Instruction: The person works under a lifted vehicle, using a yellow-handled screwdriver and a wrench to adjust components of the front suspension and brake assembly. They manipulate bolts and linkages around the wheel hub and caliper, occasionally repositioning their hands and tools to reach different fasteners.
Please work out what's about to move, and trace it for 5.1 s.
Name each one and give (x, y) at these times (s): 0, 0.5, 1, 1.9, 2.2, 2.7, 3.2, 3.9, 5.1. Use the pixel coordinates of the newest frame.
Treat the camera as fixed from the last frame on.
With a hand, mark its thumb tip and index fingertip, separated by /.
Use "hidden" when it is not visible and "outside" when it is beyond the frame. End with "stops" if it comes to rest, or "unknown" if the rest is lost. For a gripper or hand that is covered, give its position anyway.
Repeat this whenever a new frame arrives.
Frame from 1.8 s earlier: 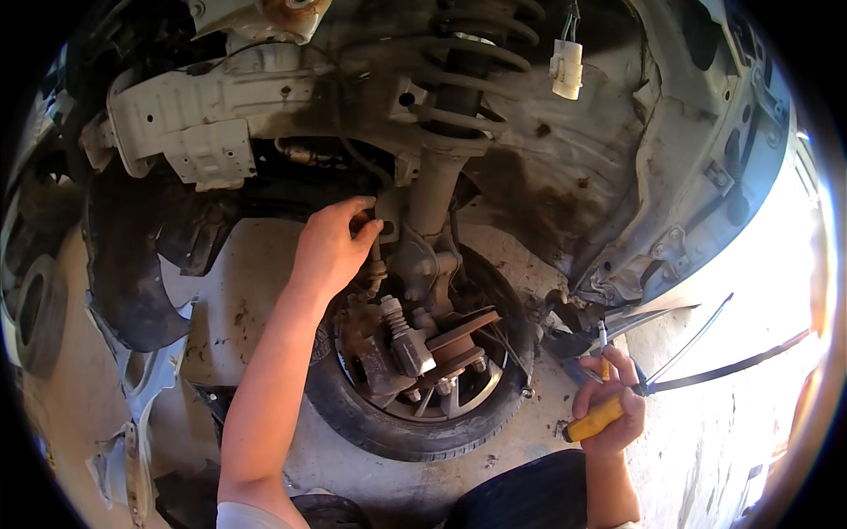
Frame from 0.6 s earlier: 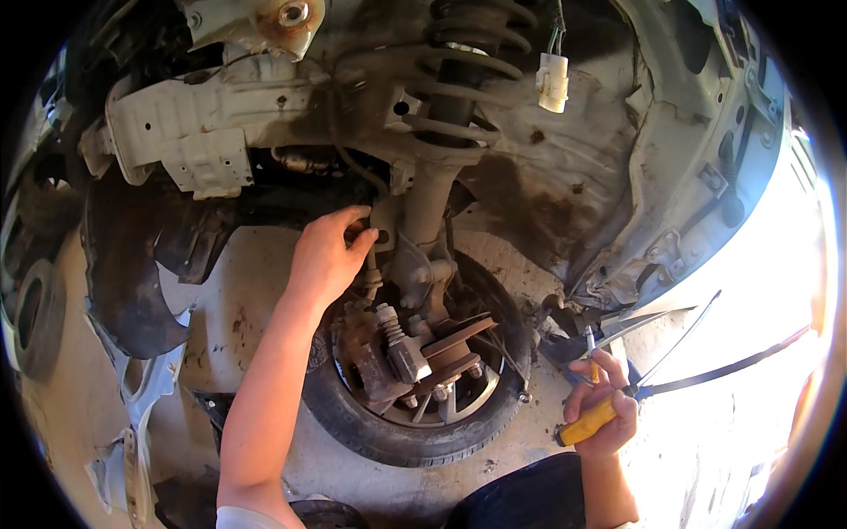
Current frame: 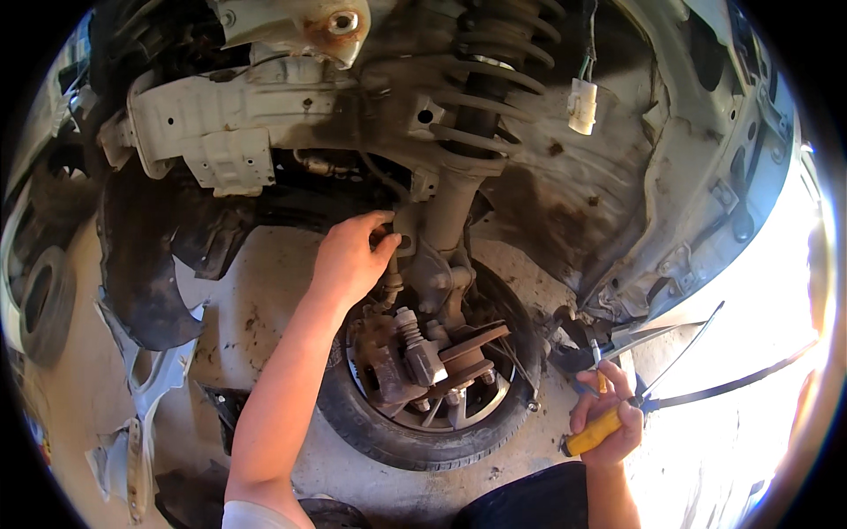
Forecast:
yellow-handled screwdriver: (637, 401) (587, 450) (577, 486) (293, 249) (310, 280) (314, 323) stops
cigarette: (598, 365) (475, 474) (399, 519) (358, 475) stops
thin black sensor wire: (355, 77) (355, 77) (355, 77) (355, 77) (371, 72) (401, 58) (396, 56) (395, 67) (395, 66)
left hand: (397, 239)/(389, 218) (399, 237)/(391, 214) (389, 244)/(381, 225) (284, 210)/(304, 224) (314, 270)/(314, 281) (321, 308)/(319, 314) stops
right hand: (629, 407)/(601, 361) outside/(441, 506) outside (356, 171)/(368, 178) (385, 124)/(398, 117) (437, 97)/(440, 91) (425, 98)/(430, 91) (417, 100)/(420, 93) (411, 102)/(418, 97)

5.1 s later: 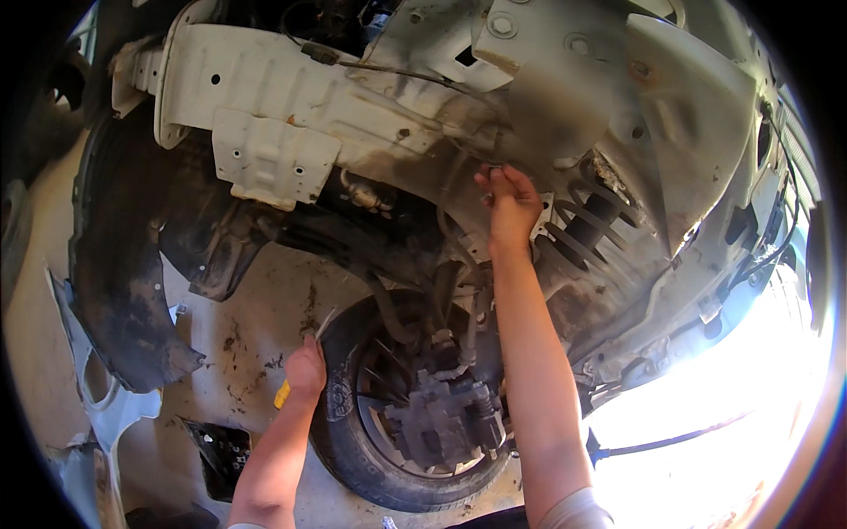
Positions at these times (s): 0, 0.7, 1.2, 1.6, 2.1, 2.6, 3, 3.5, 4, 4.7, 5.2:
yellow-handled screwdriver: (306, 357) (303, 359) (302, 359) (306, 358) (303, 356) (311, 352) (322, 346) stops
brake caliper and hub assembly: (455, 417) (455, 417) (455, 417) (455, 417) (455, 417) (459, 422) (467, 428) (480, 431) (474, 432) (478, 431) (484, 431)
thin black sensor wire: (500, 132) (502, 123) (498, 127) (504, 118) (501, 151) stops
left hand: (318, 341)/(312, 346) (319, 341)/(312, 345) (317, 341)/(310, 347) (321, 343)/(315, 345) (318, 339)/(311, 343) (329, 335)/(321, 338) (342, 336)/(331, 335) stops
right hand: (495, 170)/(498, 165) (492, 158)/(502, 167) (478, 156)/(498, 165) (484, 155)/(505, 163) (462, 224)/(496, 188) (482, 444)/(489, 385) (504, 445)/(497, 402) (520, 453)/(512, 418) (524, 456)/(506, 415) (523, 451)/(509, 420) (514, 443)/(513, 421)

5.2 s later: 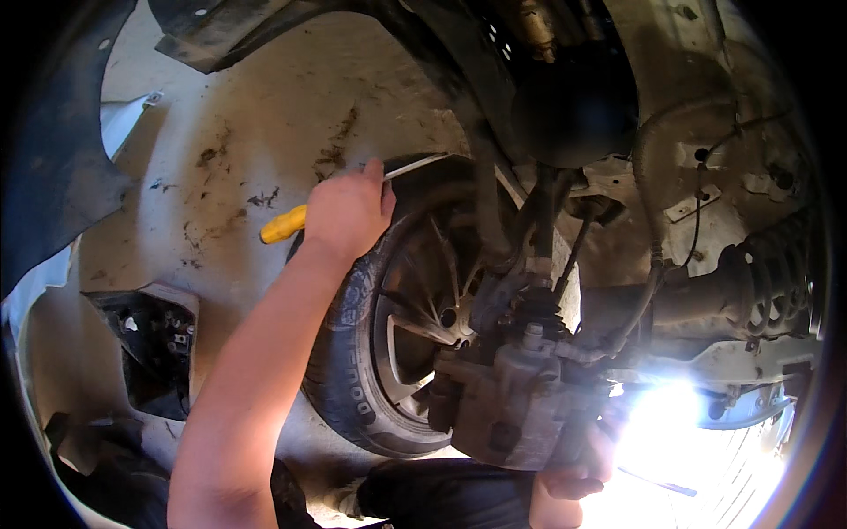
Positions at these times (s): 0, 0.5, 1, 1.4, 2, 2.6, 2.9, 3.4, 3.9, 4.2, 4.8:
right hand: (576, 457)/(586, 429) (590, 481)/(586, 430) (591, 474)/(576, 422) (593, 477)/(576, 423) (598, 479)/(581, 428) (596, 479)/(581, 427) (596, 480)/(582, 430) (591, 477)/(583, 429) (579, 459)/(585, 429) (567, 450)/(583, 431) (585, 476)/(578, 422)

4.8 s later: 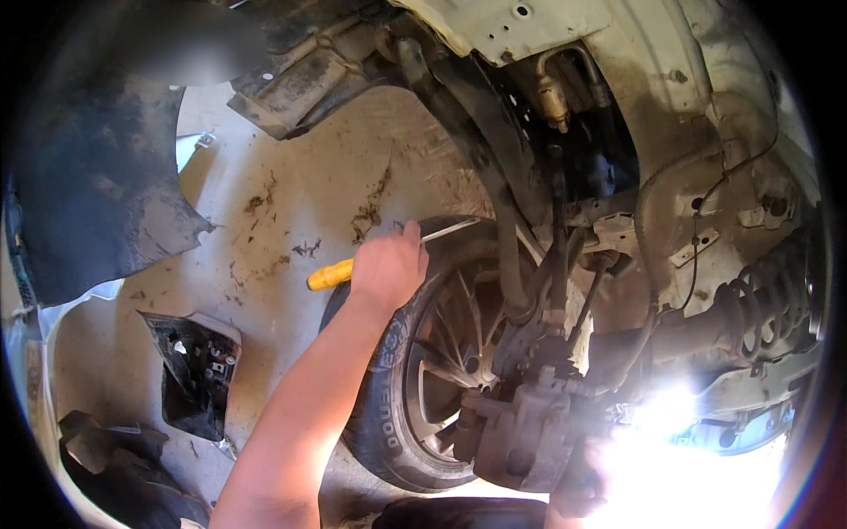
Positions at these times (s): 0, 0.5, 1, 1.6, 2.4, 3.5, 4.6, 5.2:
yellow-handled screwdriver: (389, 253) (389, 251) (390, 251) (391, 252) (390, 252) (391, 253) (343, 267) (299, 311)
brake caliper and hub assembly: (535, 435) (535, 435) (535, 434) (538, 433) (536, 434) (535, 436) (533, 424) (532, 418)
left hand: (419, 251)/(405, 241) (418, 250)/(406, 242) (418, 250)/(406, 244) (421, 248)/(408, 237) (420, 248)/(406, 241) (421, 248)/(407, 240) (377, 246)/(358, 248) (302, 271)/(285, 269)
right hand: (595, 499)/(588, 453) (593, 497)/(585, 452) (593, 493)/(589, 450) (590, 475)/(589, 450) (600, 501)/(584, 452) (594, 491)/(589, 453) (620, 518)/(582, 460) unknown

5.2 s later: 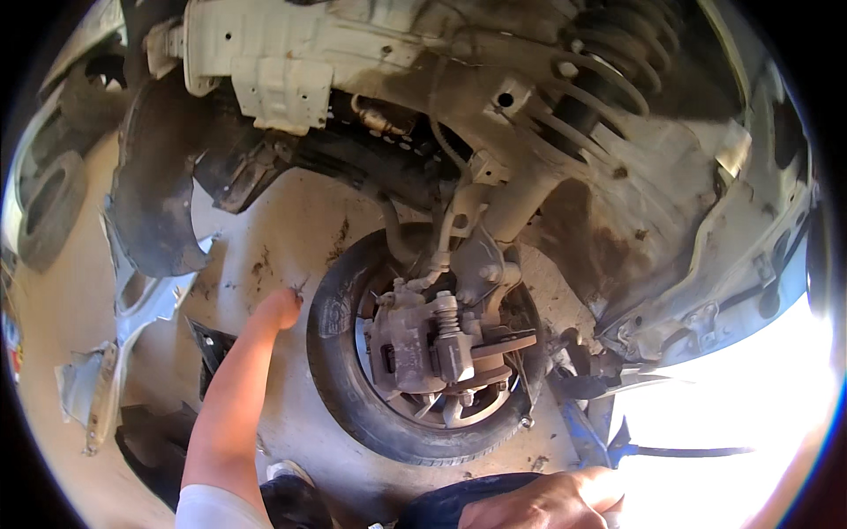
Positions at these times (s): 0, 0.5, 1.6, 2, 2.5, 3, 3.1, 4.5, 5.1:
yellow-handled screwdriver: (282, 316) (281, 345) (279, 372) (279, 363) stops
cigarette: (387, 503) (458, 519) (565, 263) (568, 268) (573, 274) hidden hidden hidden hidden
brake caliper and hub assembly: (443, 344) (443, 344) (444, 340) (451, 339) (460, 347) (459, 354) stops
left hand: (299, 300)/(291, 304) (285, 333)/(272, 334) (281, 346)/(282, 344) (313, 278)/(303, 280) (341, 260)/(333, 261) (320, 279)/(314, 281) (321, 280)/(316, 283) stops
right hand: outside (708, 450)/outside (547, 270)/(561, 250) (564, 270)/(570, 258) (579, 276)/(582, 265) (589, 276)/(591, 265) stops

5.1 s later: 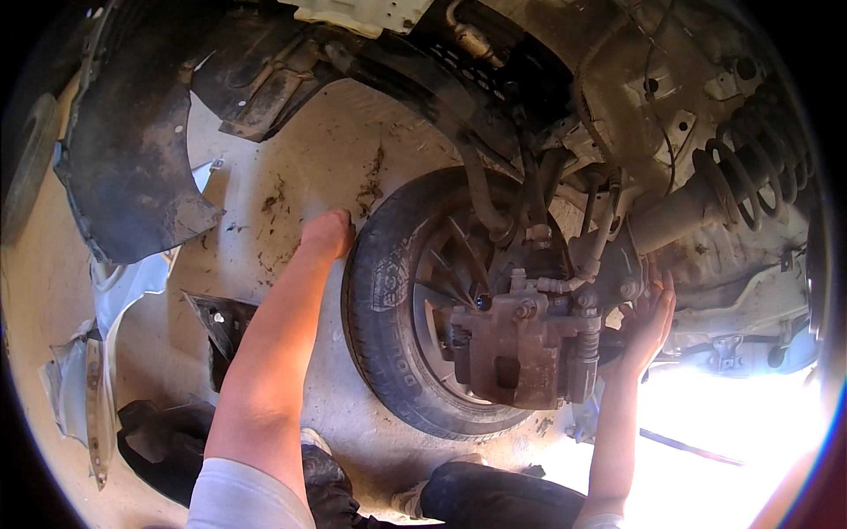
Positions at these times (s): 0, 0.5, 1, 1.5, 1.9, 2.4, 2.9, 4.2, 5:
cigarette: hidden hidden hidden hidden hidden (657, 284) (661, 276) (567, 350) (565, 351)
brake caliper and hub assembly: (540, 347) (540, 347) (541, 346) (542, 347) (541, 346) (534, 340) (527, 331) (447, 361) (475, 358)
left hand: (349, 226)/(341, 229) (349, 228)/(341, 228) (352, 228)/(343, 229) (350, 228)/(344, 227) (352, 228)/(343, 226) (363, 212)/(355, 210) (530, 230)/(496, 215) (438, 355)/(390, 279) (523, 350)/(417, 264)

